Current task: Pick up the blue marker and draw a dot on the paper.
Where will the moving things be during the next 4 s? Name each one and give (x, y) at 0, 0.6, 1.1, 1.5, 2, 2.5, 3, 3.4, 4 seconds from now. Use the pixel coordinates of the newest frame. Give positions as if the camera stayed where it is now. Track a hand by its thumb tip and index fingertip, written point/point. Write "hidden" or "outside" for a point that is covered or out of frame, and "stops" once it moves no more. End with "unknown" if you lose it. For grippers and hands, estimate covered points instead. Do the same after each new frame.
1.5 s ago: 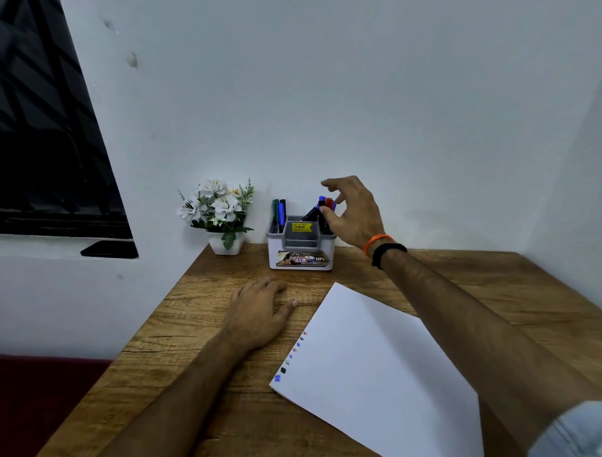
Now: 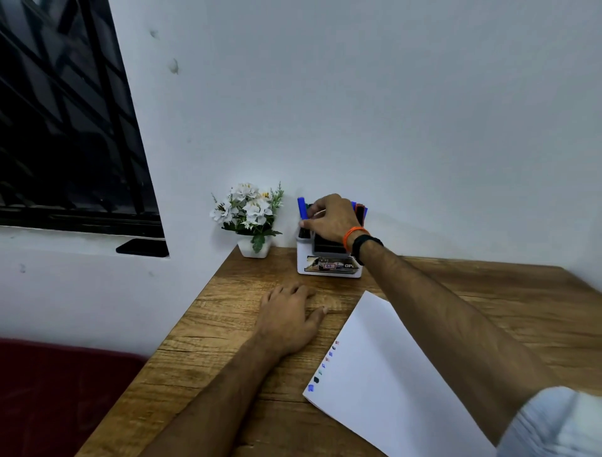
blue marker: (305, 217) (341, 245) (349, 297) (366, 288) (364, 296) (367, 293) (381, 290) (384, 309) (385, 326)
blue marker cap: (303, 208) (318, 222) (327, 291) (340, 300) (327, 310) (327, 309) (301, 310) (305, 313) (310, 319)
left hand: (327, 304)/(315, 287) (327, 288)/(314, 269) (325, 286)/(325, 280) (342, 302)/(343, 298) (349, 306)/(349, 312) (357, 299)/(362, 303) (334, 317)/(327, 306) (337, 316)/(328, 310) (339, 347)/(332, 317)
right hand: (301, 223)/(308, 220) (325, 236)/(324, 230) (352, 307)/(356, 294) (358, 276)/(364, 294) (349, 298)/(353, 299) (354, 289)/(365, 299) (361, 283)/(362, 287) (357, 318)/(346, 320) (352, 342)/(342, 344)

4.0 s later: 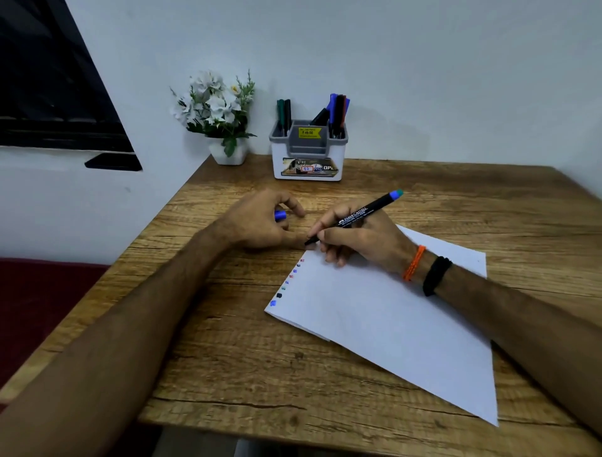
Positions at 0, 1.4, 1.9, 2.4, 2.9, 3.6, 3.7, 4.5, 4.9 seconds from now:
blue marker: (355, 217) (350, 220) (350, 219) (351, 220) (349, 220) (350, 218) (356, 211) (372, 189) (343, 199)
blue marker cap: (280, 215) (279, 215) (279, 214) (280, 215) (280, 215) (280, 215) (279, 215) (299, 197) (299, 200)
left hand: (311, 240)/(305, 215) (311, 239)/(305, 215) (312, 241)/(305, 216) (311, 240)/(305, 216) (310, 240)/(304, 216) (311, 239)/(304, 216) (312, 242)/(304, 216) (308, 202)/(315, 193) (319, 203)/(321, 196)
right hand: (322, 234)/(312, 236) (321, 240)/(313, 243) (323, 241)/(313, 243) (321, 241)/(313, 243) (320, 240)/(311, 244) (321, 235)/(313, 240) (323, 229)/(316, 232) (363, 184)/(335, 184) (338, 191)/(331, 195)

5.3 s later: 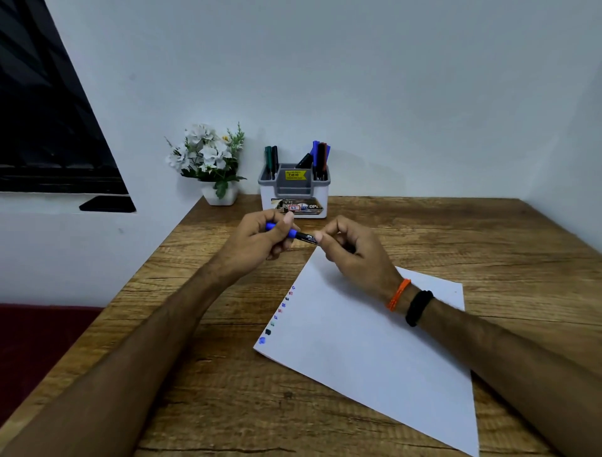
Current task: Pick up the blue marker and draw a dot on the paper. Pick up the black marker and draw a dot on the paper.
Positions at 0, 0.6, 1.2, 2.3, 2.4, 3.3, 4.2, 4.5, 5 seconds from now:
blue marker: (309, 238) (314, 241) (310, 235) (324, 140) (322, 146) hidden (319, 158) stops
black marker: (276, 160) (276, 160) (276, 160) (276, 160) (276, 160) (276, 160) (274, 158) (269, 158) (303, 166)
blue marker cap: (281, 229) (287, 232) (302, 202) (327, 117) (323, 126) hidden hidden hidden hidden
black marker cap: (276, 156) (276, 156) (276, 156) (276, 156) (276, 156) (276, 156) (274, 153) (270, 148) (290, 130)
left hand: (291, 214)/(296, 233) (295, 212)/(299, 233) (310, 216)/(289, 194) (293, 244)/(282, 232) stops
right hand: (316, 232)/(323, 244) (318, 235)/(327, 244) (301, 248)/(297, 173) (313, 154)/(326, 94) (309, 163)/(321, 108) (289, 159)/(287, 140) (268, 166)/(274, 140) (262, 158)/(277, 152) (285, 137)/(281, 133)

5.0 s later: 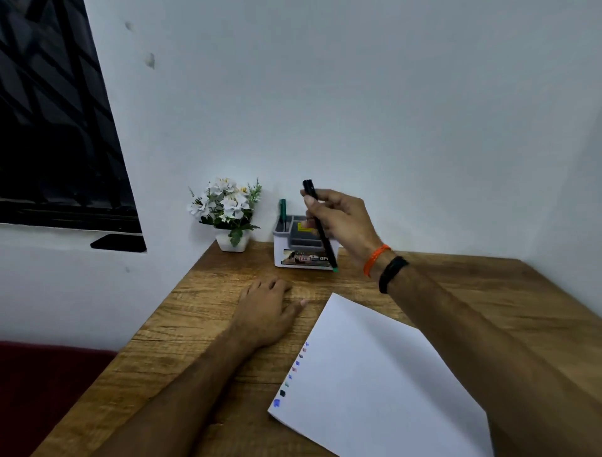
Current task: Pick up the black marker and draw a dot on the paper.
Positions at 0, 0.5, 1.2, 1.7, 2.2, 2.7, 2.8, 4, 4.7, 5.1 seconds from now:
black marker: (321, 225) (328, 287) (331, 277) (332, 282) (341, 286) (343, 290) (344, 290) (351, 308) stops
black marker cap: (310, 192) (311, 278) (296, 279) (299, 287) (311, 296) (312, 299) (313, 299) (279, 304) stops
left hand: (305, 296)/(292, 284) (304, 274)/(304, 268) (311, 285)/(310, 279) (319, 289)/(314, 286) (325, 295)/(326, 294) (327, 294)/(332, 298) (328, 293)/(332, 299) (313, 326)/(305, 299) (311, 319)/(303, 301) (311, 319)/(303, 300)
right hand: (306, 199)/(301, 194) (316, 291)/(328, 279) (331, 282)/(332, 276) (326, 275)/(338, 285) (321, 279)/(332, 292) (321, 283)/(340, 296) (323, 281)/(341, 295) (319, 330)/(316, 331) stops

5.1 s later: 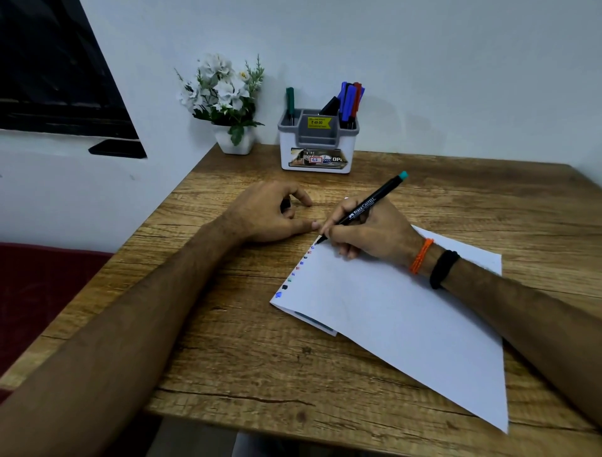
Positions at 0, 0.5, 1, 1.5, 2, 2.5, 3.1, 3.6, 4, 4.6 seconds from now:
black marker: (362, 207) (362, 208) (361, 208) (372, 194) (373, 189) (350, 195) (338, 200) (338, 199) (318, 182) (332, 183)
black marker cap: (285, 204) (284, 204) (286, 203) (288, 191) (295, 191) (300, 191) (303, 198) (305, 195) (301, 146) (331, 145)
left hand: (319, 220)/(312, 201) (319, 220)/(312, 200) (319, 221)/(311, 202) (299, 196)/(307, 192) (306, 198)/(311, 185) (316, 188)/(323, 188) (314, 174)/(312, 185) (317, 169)/(310, 173) (302, 157)/(286, 138) (331, 172)/(313, 139)
right hand: (327, 232)/(326, 234) (328, 232)/(326, 234) (325, 230)/(325, 233) (331, 205)/(337, 199) (363, 183)/(336, 184) (346, 185)/(333, 185) (333, 196)/(337, 200) (332, 195)/(333, 198) (321, 205)/(328, 162) (319, 196)/(336, 106)

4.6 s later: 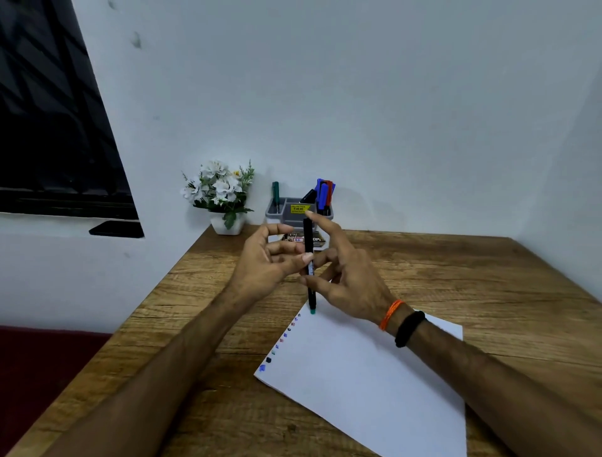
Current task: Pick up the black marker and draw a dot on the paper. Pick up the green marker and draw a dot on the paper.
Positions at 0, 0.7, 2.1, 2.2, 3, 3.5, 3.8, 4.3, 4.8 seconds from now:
black marker: (310, 266) (340, 176) (328, 195) stops
green marker: (277, 197) (277, 197) (277, 197) (277, 197) (279, 195) (272, 180) (304, 193) (335, 284) (330, 266)
black marker cap: (309, 234) (346, 152) (329, 191) stops
green marker cap: (276, 190) (276, 190) (276, 190) (276, 190) (279, 190) (273, 159) (288, 161) (300, 267) (296, 276)
left hand: (309, 257)/(294, 230) (295, 276)/(286, 260) (296, 275)/(286, 262) (296, 275)/(286, 261) (295, 275)/(285, 259) (296, 275)/(286, 261) (297, 272)/(285, 255) (310, 276)/(310, 266) (317, 276)/(314, 277)
right hand: (300, 277)/(311, 209) (329, 187)/(348, 134) (286, 192)/(284, 181) (283, 196)/(279, 180) (273, 198)/(280, 183) (265, 168)/(276, 162) (287, 170)/(288, 166) (314, 276)/(318, 276) (322, 262)/(324, 267)

